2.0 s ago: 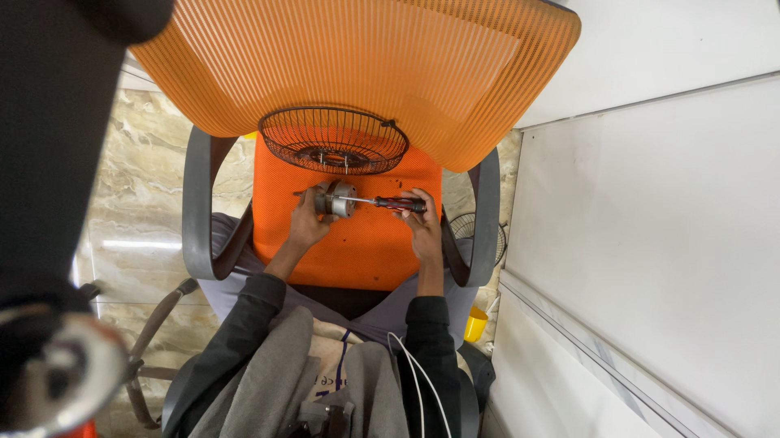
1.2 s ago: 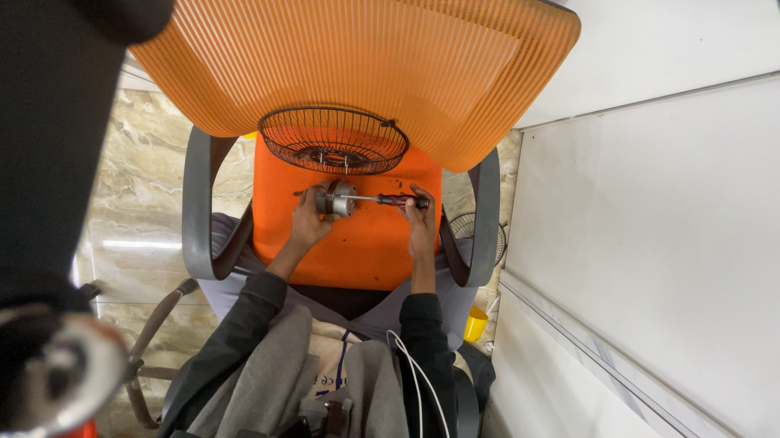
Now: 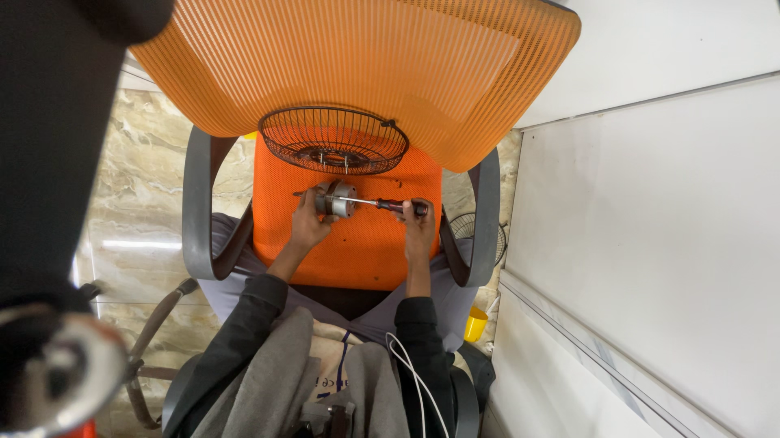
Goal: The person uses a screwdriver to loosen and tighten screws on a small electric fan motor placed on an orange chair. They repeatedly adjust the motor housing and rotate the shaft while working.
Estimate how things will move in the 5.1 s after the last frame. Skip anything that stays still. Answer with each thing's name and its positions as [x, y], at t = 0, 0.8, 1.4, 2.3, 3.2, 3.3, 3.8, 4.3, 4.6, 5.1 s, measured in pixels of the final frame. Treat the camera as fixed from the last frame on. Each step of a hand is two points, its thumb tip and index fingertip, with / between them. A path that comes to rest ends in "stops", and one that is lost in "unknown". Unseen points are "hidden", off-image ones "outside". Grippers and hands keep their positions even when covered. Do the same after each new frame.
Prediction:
right hand: [407, 201]/[411, 198] [410, 208]/[416, 194] [405, 203]/[411, 193] [395, 211]/[402, 201] [392, 201]/[394, 197] [392, 202]/[395, 197] [398, 205]/[399, 191] stops

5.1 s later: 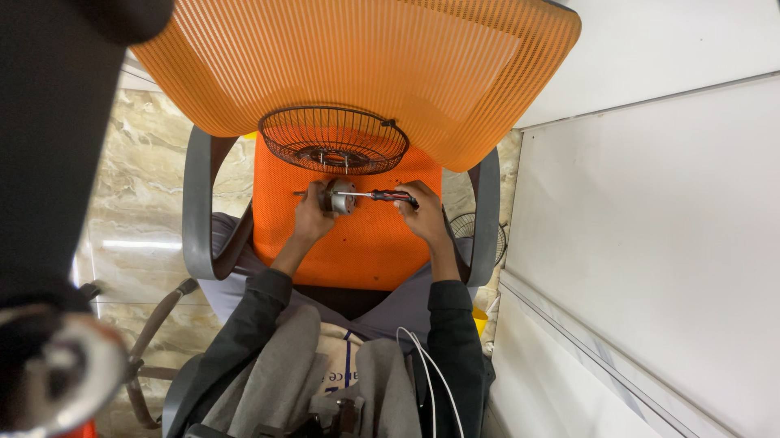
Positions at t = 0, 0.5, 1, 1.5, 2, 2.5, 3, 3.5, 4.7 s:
screwdriver with black and red handle: [380, 195] [383, 193] [398, 207] [387, 210] [387, 210] [388, 210] [368, 218] [267, 193] [375, 215]
left hand: [337, 212]/[321, 185] [338, 209]/[323, 182] [334, 199]/[330, 186] [337, 198]/[338, 191] [338, 195]/[338, 187] [325, 190]/[328, 187] [300, 190]/[305, 189] [252, 186]/[253, 183] [339, 214]/[331, 184]
right hand: [395, 201]/[396, 189] [397, 200]/[398, 189] [406, 217]/[412, 210] [391, 225]/[399, 212] [391, 223]/[398, 213] [393, 222]/[399, 212] [382, 232]/[378, 217] [276, 215]/[276, 194] [386, 231]/[385, 212]

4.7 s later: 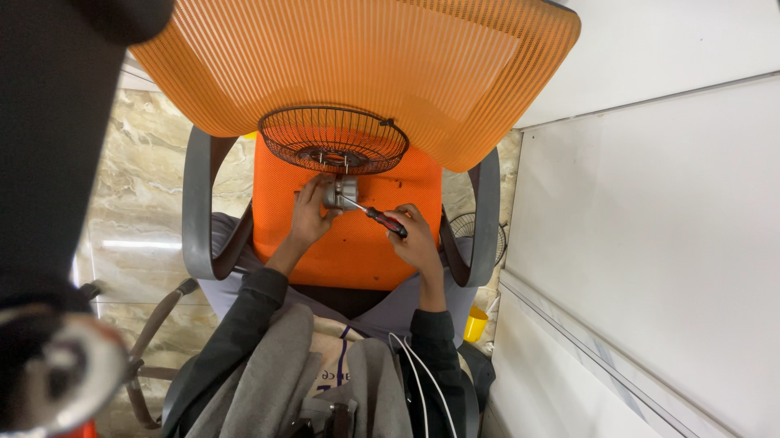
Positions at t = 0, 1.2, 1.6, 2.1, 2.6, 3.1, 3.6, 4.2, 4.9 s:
screwdriver with black and red handle: [377, 215] [366, 202] [363, 202] [351, 207] [358, 208] [361, 210] [358, 208] [360, 211] [379, 213]
left hand: [340, 214]/[332, 184] [346, 204]/[347, 198] [340, 204]/[344, 200] [333, 203]/[339, 197] [339, 205]/[341, 201] [336, 207]/[346, 199] [335, 207]/[344, 200] [333, 205]/[341, 198] [341, 219]/[327, 177]
right hand: [387, 231]/[386, 212] [372, 210]/[380, 189] [368, 211]/[374, 196] [354, 217]/[362, 200] [362, 218]/[371, 206] [372, 224]/[370, 215] [366, 226]/[369, 209] [364, 222]/[370, 208] [383, 222]/[396, 211]

